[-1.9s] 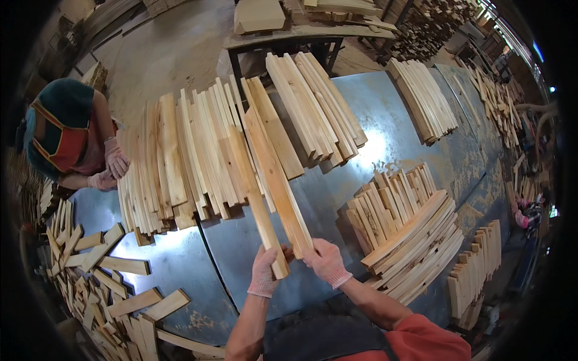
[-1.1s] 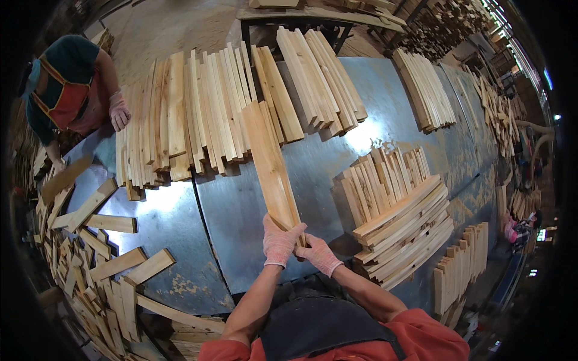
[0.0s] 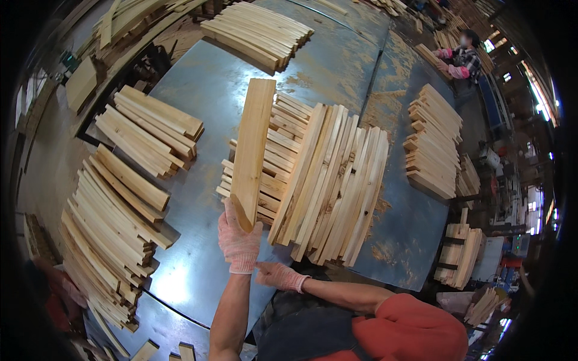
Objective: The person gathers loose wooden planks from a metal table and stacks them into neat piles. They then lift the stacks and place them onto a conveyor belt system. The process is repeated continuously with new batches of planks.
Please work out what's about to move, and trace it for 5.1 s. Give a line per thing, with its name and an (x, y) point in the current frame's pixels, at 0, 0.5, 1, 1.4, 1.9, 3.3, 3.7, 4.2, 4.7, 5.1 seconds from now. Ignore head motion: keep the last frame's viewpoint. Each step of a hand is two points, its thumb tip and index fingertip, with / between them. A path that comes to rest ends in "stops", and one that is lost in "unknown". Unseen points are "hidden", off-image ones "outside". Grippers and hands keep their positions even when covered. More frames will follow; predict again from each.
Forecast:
pair of wooden planks: (252, 152) (267, 151) (274, 157) (289, 165) (278, 159) stops
flat wooden plank: (132, 178) (132, 178) (132, 178) (132, 178) (132, 178) (116, 310) (115, 316) (99, 337) hidden hidden
left hand: (257, 225)/(226, 199) (264, 221)/(239, 190) (276, 216)/(252, 188) (295, 202)/(279, 185) (179, 283)/(174, 279) (146, 331)/(142, 326) (141, 334)/(141, 331) (146, 293)/(145, 300) (151, 273)/(147, 284) (148, 265)/(143, 272)
right hand: (258, 278)/(254, 264) (254, 275)/(256, 267) (260, 279)/(258, 270) (265, 285)/(262, 279) (179, 227)/(177, 209) (172, 228)/(173, 202) (165, 182)/(161, 159) (148, 213)/(152, 205) (142, 214)/(148, 198) (140, 195)/(149, 184)

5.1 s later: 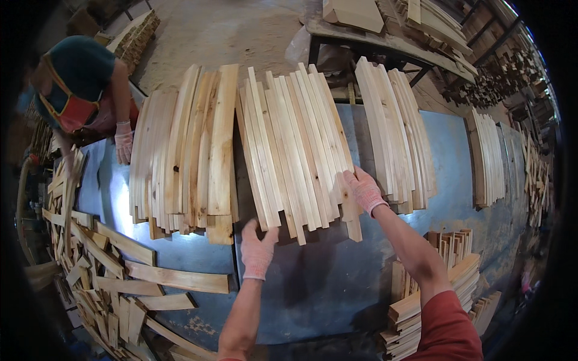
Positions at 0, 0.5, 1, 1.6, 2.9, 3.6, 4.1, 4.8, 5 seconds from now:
bundle of narrow wooden slats: (296, 152) (295, 149) (321, 225) (302, 312) hidden hidden hidden hidden hidden
left hand: (276, 230)/(252, 220) (267, 161)/(243, 158) (289, 242)/(272, 218) (270, 332)/(251, 295) outside unknown
right hand: (345, 173)/(350, 168) (341, 146)/(351, 134) (356, 240)/(354, 232) (357, 310)/(355, 293) outside outside unknown

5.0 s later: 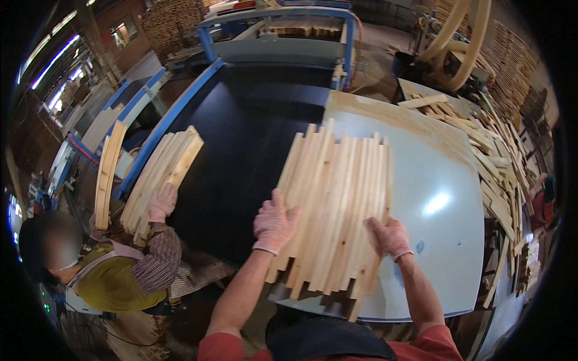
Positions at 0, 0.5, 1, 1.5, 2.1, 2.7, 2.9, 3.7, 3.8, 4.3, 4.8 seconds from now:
bundle of narrow wooden slats: (331, 209) (330, 209) (331, 210) (332, 207) (286, 192) (375, 180) hidden hidden hidden hidden hidden
left hand: (296, 211)/(272, 192) (304, 213)/(278, 192) (304, 214)/(279, 193) (300, 209)/(279, 191) (272, 191)/(249, 183) (379, 221)/(373, 210) (440, 252)/(438, 244) (458, 324)/(457, 322) (461, 324)/(459, 321) (489, 305)/(487, 302) (498, 300)/(495, 299)
right hand: (369, 220)/(374, 227) (374, 219)/(377, 222) (374, 221)/(376, 221) (364, 229)/(369, 218) (313, 212)/(326, 209) (359, 261)/(356, 261) (438, 293)/(434, 291) (420, 359)/(417, 357) (428, 356)/(424, 354) (481, 327)/(479, 329) (498, 305)/(497, 307)

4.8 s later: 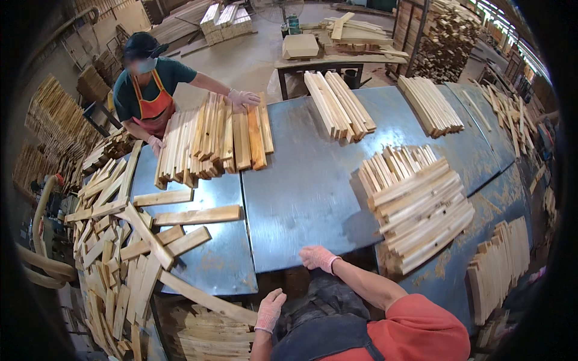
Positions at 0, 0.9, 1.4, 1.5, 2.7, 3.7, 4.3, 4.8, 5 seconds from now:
bundle of pale wooden planks: (339, 106) (335, 106) (330, 111) (328, 109) (312, 127) (307, 129) (307, 129) (308, 127) (303, 127)
stack of knotty wooden planks: (212, 137) (212, 137) (212, 137) (212, 137) (212, 137) (219, 132) stops
wide yellowish wooden plank: hidden (265, 117) (265, 117) (265, 117) (264, 116) (245, 121) (244, 123) (238, 121) (240, 125)
left hand: (283, 296)/(280, 291) (291, 207)/(287, 209) (312, 149)/(301, 146) (316, 131)/(304, 132) (276, 146)/(262, 135) (248, 151)/(245, 133) (250, 151)/(248, 143) (242, 148)/(237, 134) (241, 153)/(236, 138)
right hand: (297, 254)/(301, 255) (361, 113)/(375, 112) (347, 122)/(351, 128) (345, 126)/(350, 129) (326, 126)/(338, 129) (318, 125)/(328, 124) (319, 125)/(330, 125) (317, 121)/(325, 117) (309, 122)/(317, 116)

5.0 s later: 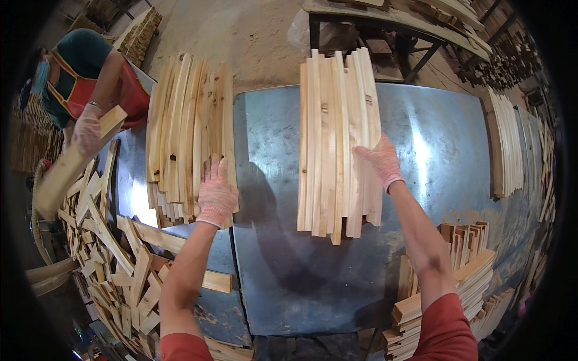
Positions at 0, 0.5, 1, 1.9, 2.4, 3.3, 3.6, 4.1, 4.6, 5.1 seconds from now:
bundle of pale wooden planks: (340, 143) (267, 144) (273, 145) (282, 143) (314, 230) (324, 332) (324, 333) (328, 337) stops
stack of knotty wooden planks: (190, 143) (184, 140) (186, 145) (204, 151) (221, 218) (249, 310) (250, 313) (250, 316) (243, 327) (241, 317)
left hand: (230, 187)/(222, 159) (233, 216)/(224, 201) (175, 221)/(166, 216) (177, 173)/(181, 174) (199, 246)/(198, 236) (229, 329)/(219, 314) (231, 328)/(223, 315) (249, 334)/(224, 320) (252, 354)/(247, 336) (263, 330)/(227, 315)
right hand: (355, 149)/(369, 132) (287, 154)/(314, 129) (306, 153)/(314, 137) (324, 131)/(343, 135) (357, 226)/(368, 228) (353, 328)/(364, 323) (354, 326)/(370, 318) (283, 343)/(293, 332) (264, 353)/(275, 337) (258, 357)/(270, 343)

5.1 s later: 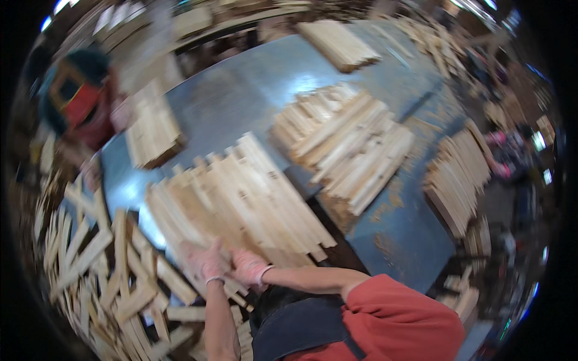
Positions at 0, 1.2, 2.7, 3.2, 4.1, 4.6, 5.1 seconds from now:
bundle of pale wooden planks: (266, 200) (266, 200) (240, 219) (232, 222) (214, 225) (215, 221) (213, 229)
stack of knotty wooden planks: (190, 226) (310, 99) (309, 108) stops
left hand: (218, 240)/(183, 241) (306, 116)/(302, 81) (178, 259)/(181, 259) (180, 254)/(177, 252) (171, 243)/(171, 242) (171, 241)/(160, 239) (180, 253)/(179, 244)
right hand: (228, 273)/(232, 255) (352, 160)/(362, 148) (299, 284)/(301, 290) (303, 256)/(297, 258) (282, 273)/(275, 272) (251, 227)/(267, 216) (247, 206)/(265, 212)

